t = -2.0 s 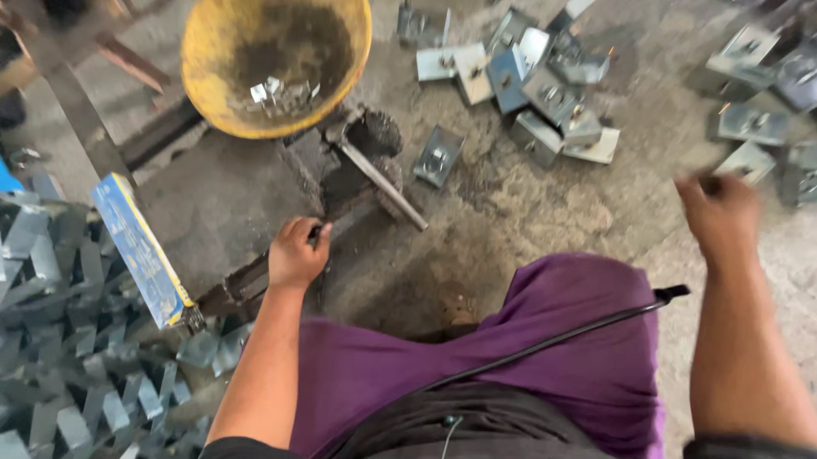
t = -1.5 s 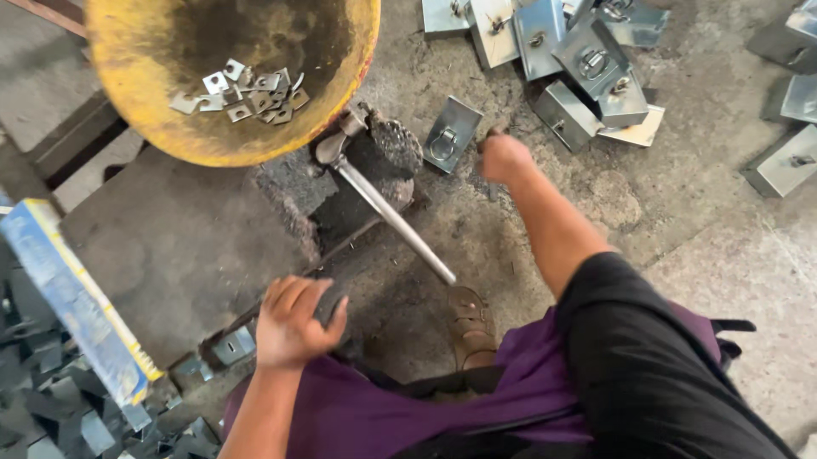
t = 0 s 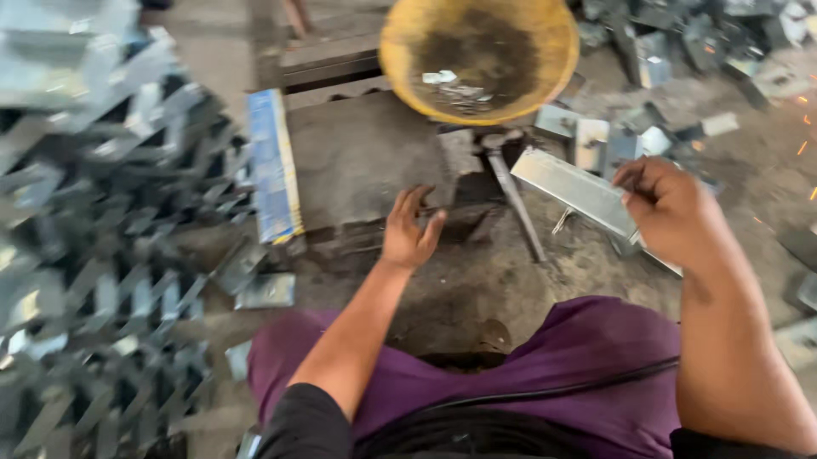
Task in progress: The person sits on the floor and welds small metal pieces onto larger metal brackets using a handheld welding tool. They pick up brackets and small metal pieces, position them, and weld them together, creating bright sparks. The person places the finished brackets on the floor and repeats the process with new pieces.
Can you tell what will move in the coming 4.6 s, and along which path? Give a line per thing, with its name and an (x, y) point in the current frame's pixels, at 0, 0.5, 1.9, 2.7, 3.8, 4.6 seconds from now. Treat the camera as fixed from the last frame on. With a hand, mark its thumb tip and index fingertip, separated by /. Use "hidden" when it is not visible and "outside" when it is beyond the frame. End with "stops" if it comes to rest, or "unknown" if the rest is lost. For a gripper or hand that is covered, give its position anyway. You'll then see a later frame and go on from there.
galvanized metal box bracket with scorched centre: (581, 198) (385, 198) stops
small square metal tab with hole: hidden hidden hidden hidden (439, 179) (505, 72)
left hand: (441, 216)/(429, 191) (357, 244)/(350, 236) (337, 223)/(337, 231) (340, 215)/(340, 223) (400, 237)/(402, 226) (407, 235)/(406, 236)
right hand: (620, 199)/(610, 184) (413, 152)/(417, 132) (509, 88)/(514, 81) (497, 70)/(496, 59) (444, 176)/(446, 168) (681, 233)/(684, 258)

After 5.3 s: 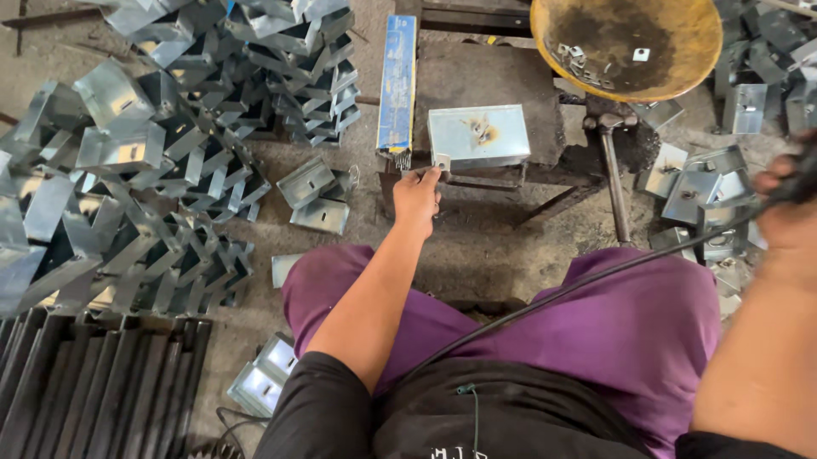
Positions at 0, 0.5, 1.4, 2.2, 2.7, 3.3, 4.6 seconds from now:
black welding electrode holder: (799, 179) (548, 194) (515, 192) (518, 195) (529, 190) (470, 215) (443, 203)
left hand: (437, 170)/(439, 173) (431, 163)/(432, 172) (433, 160)/(433, 166) (435, 160)/(432, 160) (431, 154)/(431, 164) (460, 182)/(461, 181) (496, 180)/(499, 179)
right hand: outside (509, 225)/(566, 164) (488, 232)/(531, 168) (489, 233)/(529, 171) (492, 223)/(548, 168) (482, 243)/(482, 213) (447, 231)/(447, 203)

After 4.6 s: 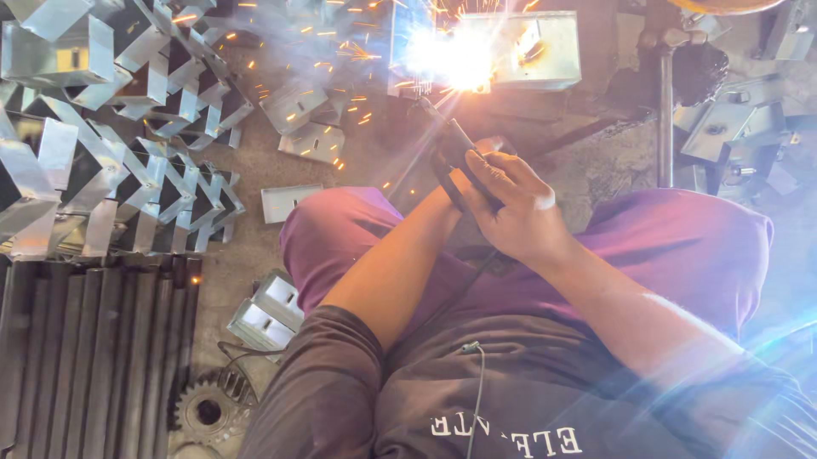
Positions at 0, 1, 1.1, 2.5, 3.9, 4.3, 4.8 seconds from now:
galvanized metal box bracket with scorched centre: (518, 51) (518, 51) (518, 51) (543, 45) (527, 75) stops
black welding electrode holder: (462, 156) (552, 122) (652, 95) (720, 110) (658, 96) (648, 99) (641, 107)
small square metal tab with hole: (464, 88) (464, 88) (464, 88) outside (558, 34) stops
small square metal tab with hole: hidden hidden hidden hidden (456, 165) (473, 154) (458, 126)
left hand: (518, 129)/(520, 128) (527, 169)/(526, 163) (526, 176)/(524, 168) (476, 75)/(426, 50) (459, 163)/(461, 149) (478, 158)/(474, 133) (468, 135)/(471, 123)
right hand: (465, 188)/(468, 155) (554, 156)/(579, 123) (636, 137)/(662, 109) (778, 97)/(724, 97) (629, 112)/(651, 87) (618, 118)/(640, 90) (613, 123)/(637, 92)

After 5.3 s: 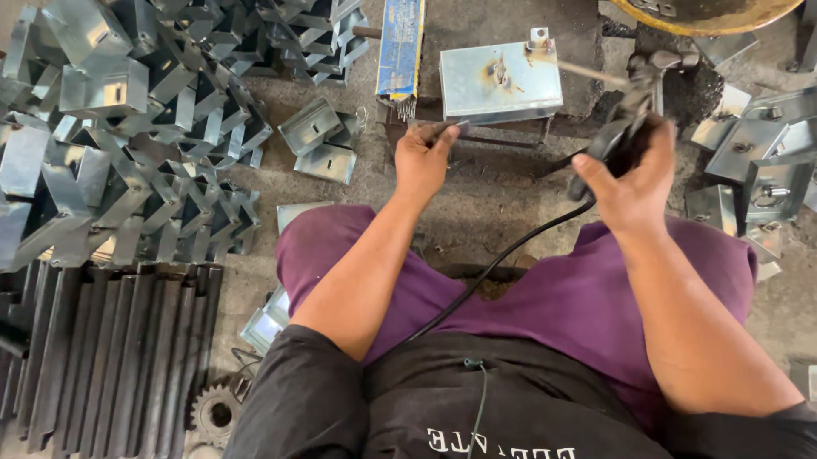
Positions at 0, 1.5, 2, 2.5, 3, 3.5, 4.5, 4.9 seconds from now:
black welding electrode holder: (622, 138) (546, 158) (545, 159) (548, 159) (547, 160) (559, 147) (460, 182) (462, 172)
small square metal tab with hole: (457, 125) (460, 117) (460, 117) (460, 115) (460, 114) (459, 112) (471, 115) (471, 115)
left hand: (455, 130)/(454, 125) (453, 127)/(455, 128) (455, 120)/(458, 134) (455, 121)/(452, 125) (457, 118)/(456, 123) (453, 118)/(456, 128) (521, 199)/(531, 189) (528, 171)/(539, 153)
right hand: (578, 157)/(623, 122) (512, 191)/(548, 134) (511, 191)/(550, 134) (513, 189)/(547, 132) (512, 188)/(544, 136) (524, 167)/(569, 116) (461, 201)/(467, 157) (467, 192)/(472, 151)

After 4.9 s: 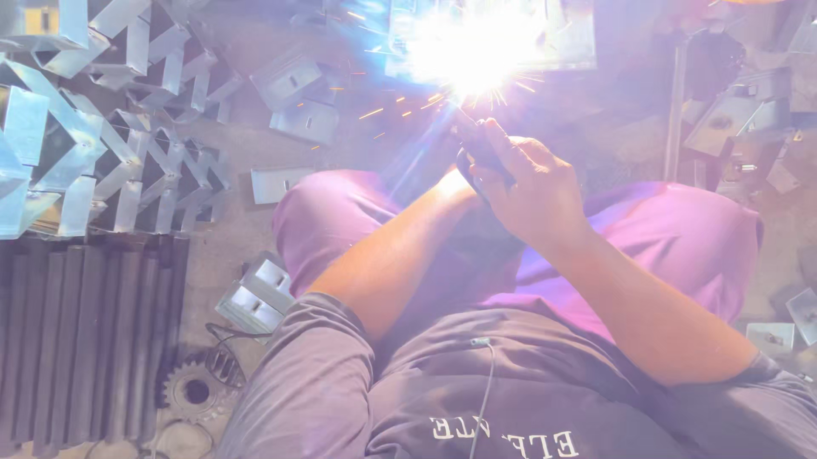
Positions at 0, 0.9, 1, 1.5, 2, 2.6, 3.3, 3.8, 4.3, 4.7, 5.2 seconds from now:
galvanized metal box bracket with scorched centre: (532, 36) (532, 36) (532, 36) (532, 36) (545, 66) (659, 215) hidden hidden hidden hidden hidden
black welding electrode holder: (477, 147) (489, 147) (488, 148) (722, 133) (702, 326) (630, 376) hidden hidden (680, 381) (770, 282) (622, 211)
small square metal tab with hole: (482, 87) (482, 87) (482, 87) (482, 87) (451, 94) hidden hidden hidden hidden hidden hidden
left hand: (533, 149)/(544, 131) (522, 160)/(530, 146) (524, 161)/(531, 145) (532, 144)/(527, 120) (496, 103)/(493, 109) (551, 173)/(536, 178) (663, 134)/(651, 114) (520, 119)/(513, 96) (545, 136)/(542, 124) (636, 262)/(640, 246) (618, 231)/(612, 232)
right hand: (481, 168)/(489, 123) (479, 169)/(494, 117) (479, 169)/(495, 116) (749, 130)/(731, 111) (720, 298)/(703, 284) (652, 362)/(644, 370) (665, 428)/(653, 433) (649, 389)/(645, 397) (678, 380)/(677, 372) (746, 308)/(742, 295) (609, 260)/(608, 258)

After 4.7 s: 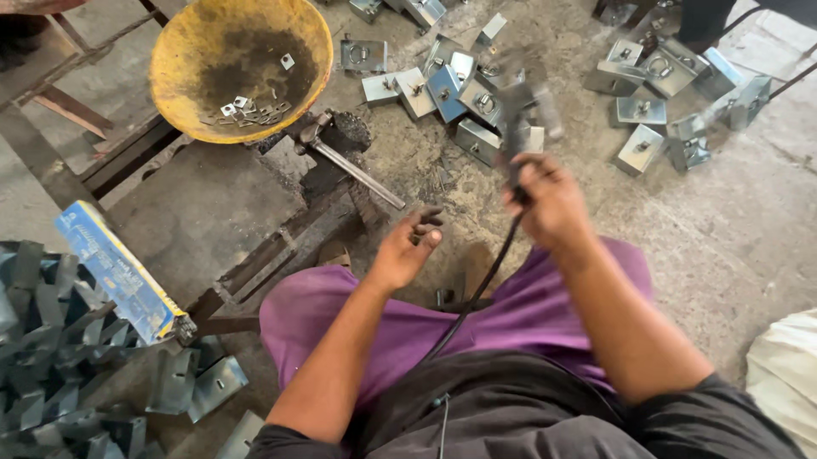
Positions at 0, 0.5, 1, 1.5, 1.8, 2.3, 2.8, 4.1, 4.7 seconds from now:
black welding electrode holder: (516, 138) (414, 195) (435, 203) (439, 229) (434, 236) (443, 235) (440, 234) (433, 214) (426, 205)
grey metal box bracket with pin: (477, 142) (477, 142) (477, 142) (477, 142) (477, 142) (488, 146) (471, 198) (477, 158) (477, 158)
metal box bracket with ring handle: (483, 101) (483, 101) (483, 101) (483, 101) (505, 81) stops
metal box bracket with ring handle: (527, 112) (527, 112) (527, 112) (527, 112) (527, 112) (527, 112) (527, 112) (497, 196) (528, 199)
left hand: (437, 232)/(436, 212) (420, 215)/(424, 215) (441, 216)/(437, 220) (447, 242)/(441, 243) (444, 250)/(437, 253) (453, 246)/(446, 249) (451, 247)/(443, 249) (441, 229)/(435, 236) (435, 219)/(426, 224)
right hand: (528, 166)/(516, 163) (449, 227)/(449, 224) (521, 136)/(528, 130) (504, 141)/(506, 110) (509, 136)/(507, 103) (499, 163)/(500, 138) (491, 214)/(482, 199) (523, 201)/(530, 172) (542, 149)/(551, 131)

